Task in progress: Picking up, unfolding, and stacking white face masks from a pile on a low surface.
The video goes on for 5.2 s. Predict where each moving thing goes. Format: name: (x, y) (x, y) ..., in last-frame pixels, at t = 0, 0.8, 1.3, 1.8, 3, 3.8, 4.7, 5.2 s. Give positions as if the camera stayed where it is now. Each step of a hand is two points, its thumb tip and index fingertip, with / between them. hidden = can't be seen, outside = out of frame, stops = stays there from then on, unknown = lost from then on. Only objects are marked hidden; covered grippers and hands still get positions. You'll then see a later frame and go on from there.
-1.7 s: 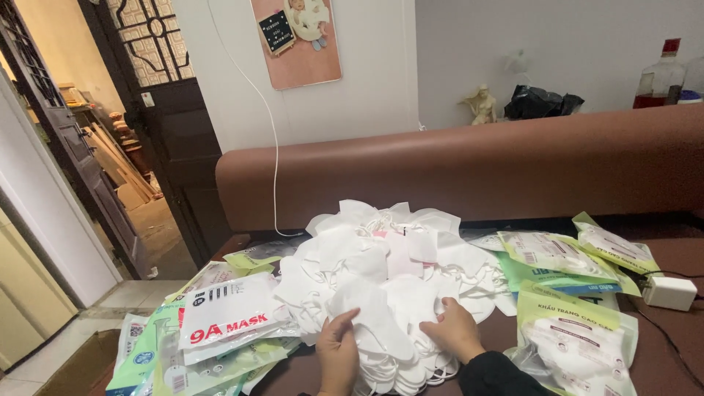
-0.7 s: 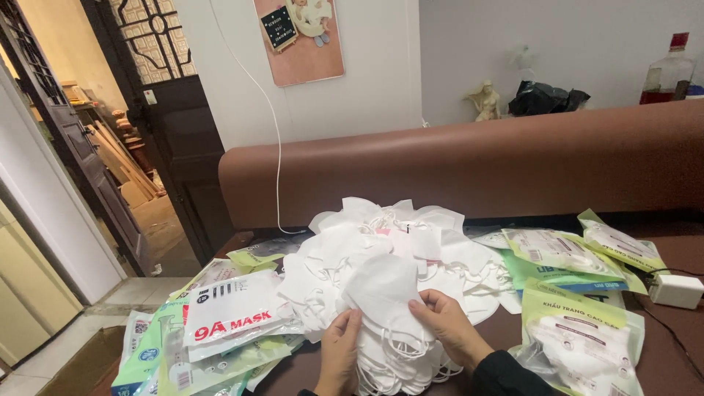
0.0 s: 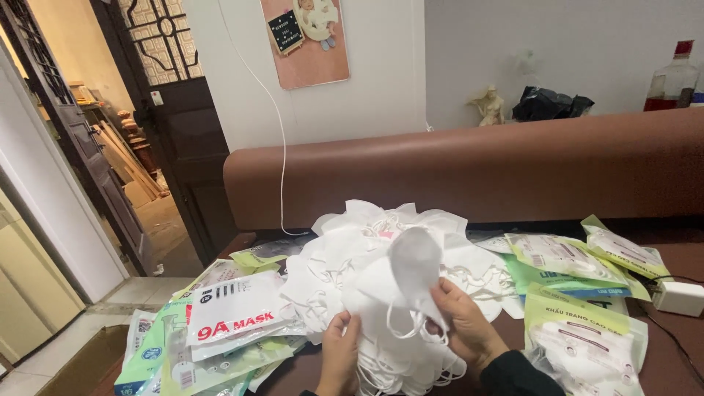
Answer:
stack of white face masks: (376, 328) (372, 324) (369, 328) (363, 319) (357, 317) (374, 342) (381, 352) (378, 340)
white face mask: hidden (408, 270) (370, 308) hidden hidden hidden hidden hidden
white face mask: hidden hidden hidden (405, 292) (423, 309) (396, 320) hidden hidden
left hand: (355, 320)/(359, 316) (360, 325)/(336, 300) (350, 320)/(351, 306) (335, 319)/(337, 305) (342, 322)/(345, 311) (355, 314)/(372, 327) (359, 321)/(370, 317) (350, 323)/(355, 315)
right hand: (433, 288)/(420, 283) (434, 288)/(424, 284) (407, 313)/(401, 314) (421, 311)/(422, 313) (445, 290)/(442, 282) (426, 295)/(422, 290) (422, 300)/(418, 294) (441, 290)/(437, 287)

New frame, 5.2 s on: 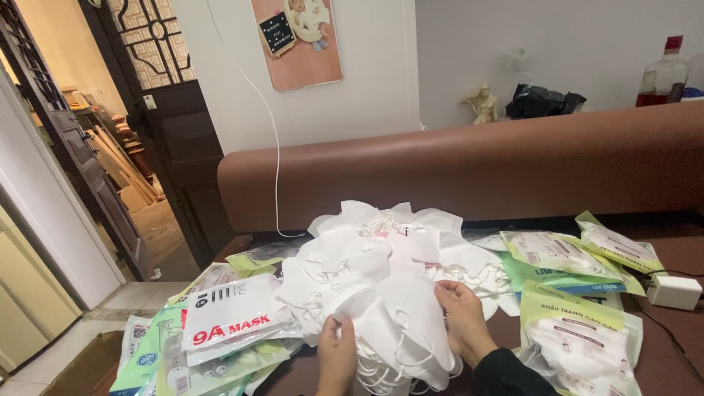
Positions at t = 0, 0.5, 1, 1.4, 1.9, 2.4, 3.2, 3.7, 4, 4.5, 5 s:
stack of white face masks: (376, 341) (383, 349) (376, 324) (379, 335) (390, 352) (385, 340) (376, 326) (372, 324) (376, 338) (320, 312) (351, 328)
bundle of white face masks: (419, 367) (419, 367) (419, 367) (419, 367) (419, 367) (419, 367) (419, 367) (419, 367) (414, 353) (408, 336) (431, 286)
white face mask: (416, 319) (401, 332) hidden hidden hidden hidden hidden hidden hidden hidden hidden
white face mask: hidden hidden (423, 307) (416, 321) (412, 324) (394, 318) hidden hidden hidden hidden hidden
white face mask: hidden hidden hidden hidden hidden hidden (431, 307) (430, 295) (390, 318) hidden hidden
left hand: (348, 324)/(353, 316) (351, 329)/(361, 313) (380, 332)/(377, 322) (378, 335)/(379, 333) (374, 328)/(377, 324) (358, 320)/(365, 315) (354, 331)/(343, 307) (349, 317)/(356, 313) (365, 320)/(371, 317) (297, 311)/(302, 303) (334, 327)/(289, 304)
right hand: (438, 289)/(434, 286) (422, 306)/(418, 306) (446, 286)/(442, 283) (431, 286)/(427, 283) (424, 297)/(422, 302) (424, 294)/(421, 287) (433, 325)/(447, 307) (449, 285)/(446, 279) (414, 303)/(413, 294) (382, 384)/(370, 334) (444, 312)/(425, 274)

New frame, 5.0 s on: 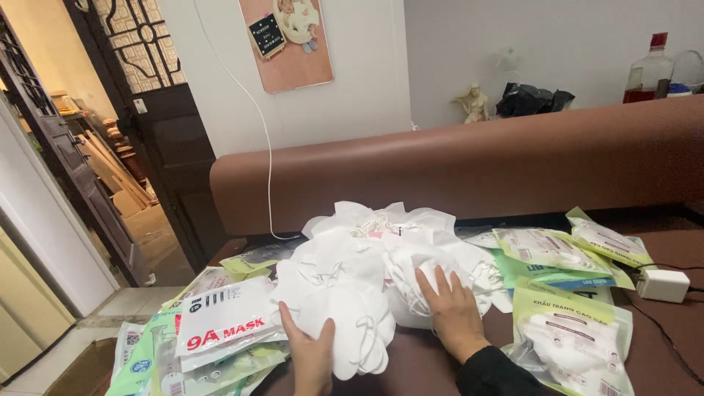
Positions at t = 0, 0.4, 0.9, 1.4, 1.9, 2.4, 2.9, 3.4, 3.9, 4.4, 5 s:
stack of white face masks: (347, 328) (365, 341) (370, 344) (377, 347) (373, 346) (370, 343) (365, 341) (365, 343) (369, 343) stops
white face mask: hidden hidden (431, 284) (377, 325) hidden hidden hidden hidden hidden hidden hidden
white face mask: hidden hidden hidden hidden (422, 286) (391, 291) (362, 328) hidden hidden hidden hidden
white face mask: hidden hidden hidden hidden hidden hidden hidden hidden (418, 281) (420, 283) (379, 292)
left hand: (330, 328)/(283, 306) (345, 340)/(355, 330) (353, 347)/(365, 331) (358, 334)/(358, 330) (359, 340)/(365, 329) (348, 319)/(360, 321) (346, 328)/(347, 322) (333, 323)/(351, 318) (355, 340)/(333, 302) (354, 342)/(361, 328) (341, 320)/(356, 322)
right hand: (439, 309)/(418, 272) (445, 294)/(459, 278) (460, 282)/(461, 279) (406, 306)/(409, 291) (437, 304)/(446, 292) (413, 302)/(408, 291) (416, 332)/(413, 293) (392, 329)/(383, 303) (434, 309)/(437, 287) (433, 301)/(434, 290) (409, 311)/(407, 298)

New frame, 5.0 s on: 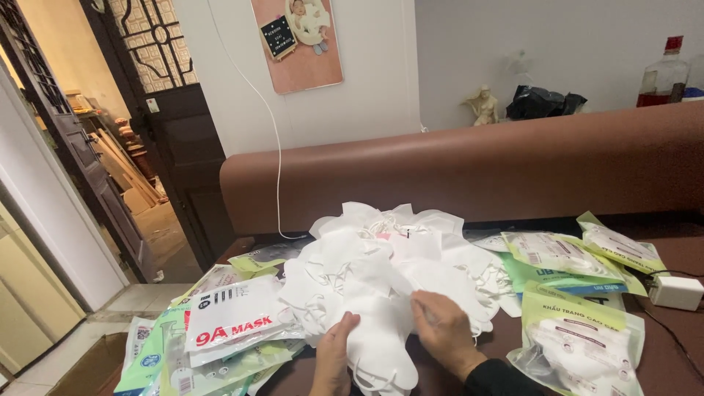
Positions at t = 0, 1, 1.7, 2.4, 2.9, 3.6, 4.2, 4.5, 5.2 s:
white face mask: hidden (420, 277) (378, 329) hidden hidden hidden hidden hidden hidden
white face mask: hidden hidden (429, 284) (413, 296) (364, 320) hidden hidden hidden hidden
white face mask: hidden hidden hidden hidden hidden hidden (428, 282) (429, 282) (372, 327)
left hand: (346, 318)/(361, 322) (347, 326)/(356, 329) (352, 329)/(361, 327) (357, 327)/(352, 323) (355, 331)/(348, 320) (355, 320)/(365, 320) (356, 337)/(341, 303) (357, 334)/(361, 322) (356, 339)/(324, 303)
right hand: (415, 312)/(413, 299) (437, 295)/(438, 285) (423, 315)/(422, 294) (425, 298)/(426, 293) (385, 341)/(381, 329) (420, 307)/(418, 293) (432, 316)/(438, 297) (433, 300)/(433, 291) (432, 316)/(437, 296)

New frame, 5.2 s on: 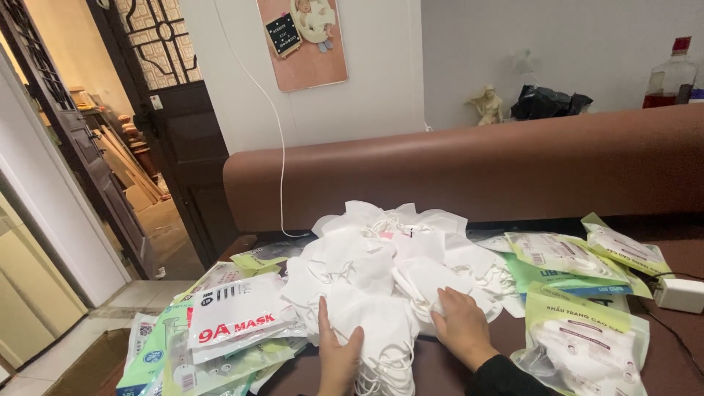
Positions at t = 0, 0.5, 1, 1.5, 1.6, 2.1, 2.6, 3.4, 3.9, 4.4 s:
stack of white face masks: (376, 341) (378, 340) (374, 338) (372, 330) (373, 334) (372, 334) (366, 328) (361, 333) (351, 329) (361, 330)
white face mask: (429, 280) (420, 283) (372, 311) hidden hidden hidden hidden hidden hidden hidden
white face mask: hidden hidden (427, 278) (430, 287) (432, 287) (371, 318) hidden hidden hidden hidden
small bunch of white face masks: hidden hidden hidden hidden hidden hidden (394, 318) (424, 298) (413, 306) (422, 301)
left hand: (358, 336)/(327, 300) (360, 327)/(364, 322) (351, 322)/(364, 325) (353, 329)/(354, 317) (356, 335)/(335, 303) (349, 323)/(354, 319) (333, 320)/(338, 319) (339, 324)/(343, 320) (317, 320)/(330, 312) (336, 324)/(340, 317)
right hand: (434, 315)/(440, 294) (436, 297)/(434, 287) (394, 329)/(395, 305) (457, 287)/(454, 279) (456, 286)/(451, 279) (414, 309)/(408, 306) (394, 352)/(415, 300) (446, 294)/(457, 271) (397, 348)/(394, 319) (423, 329)/(430, 294)

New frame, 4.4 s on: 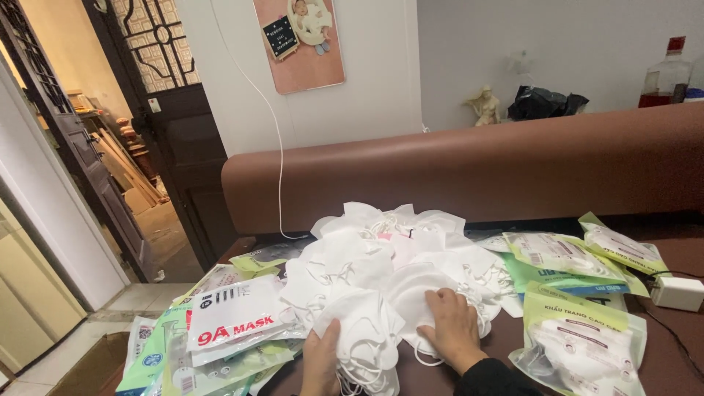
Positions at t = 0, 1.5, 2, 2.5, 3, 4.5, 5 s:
stack of white face masks: (359, 332) (373, 339) (370, 338) (364, 336) (367, 334) (374, 345) (375, 343)
left hand: (334, 326)/(338, 320) (349, 325)/(352, 326) (331, 317)/(356, 321) (344, 327)/(348, 326) (352, 327)/(330, 309) (349, 320)/(365, 319) (356, 336)/(341, 305)
right hand: (421, 331)/(428, 295) (399, 309)/(401, 296) (392, 312)/(390, 308) (420, 301)/(434, 277) (454, 282)/(458, 281) (401, 306)/(398, 302) (435, 299)/(441, 293)

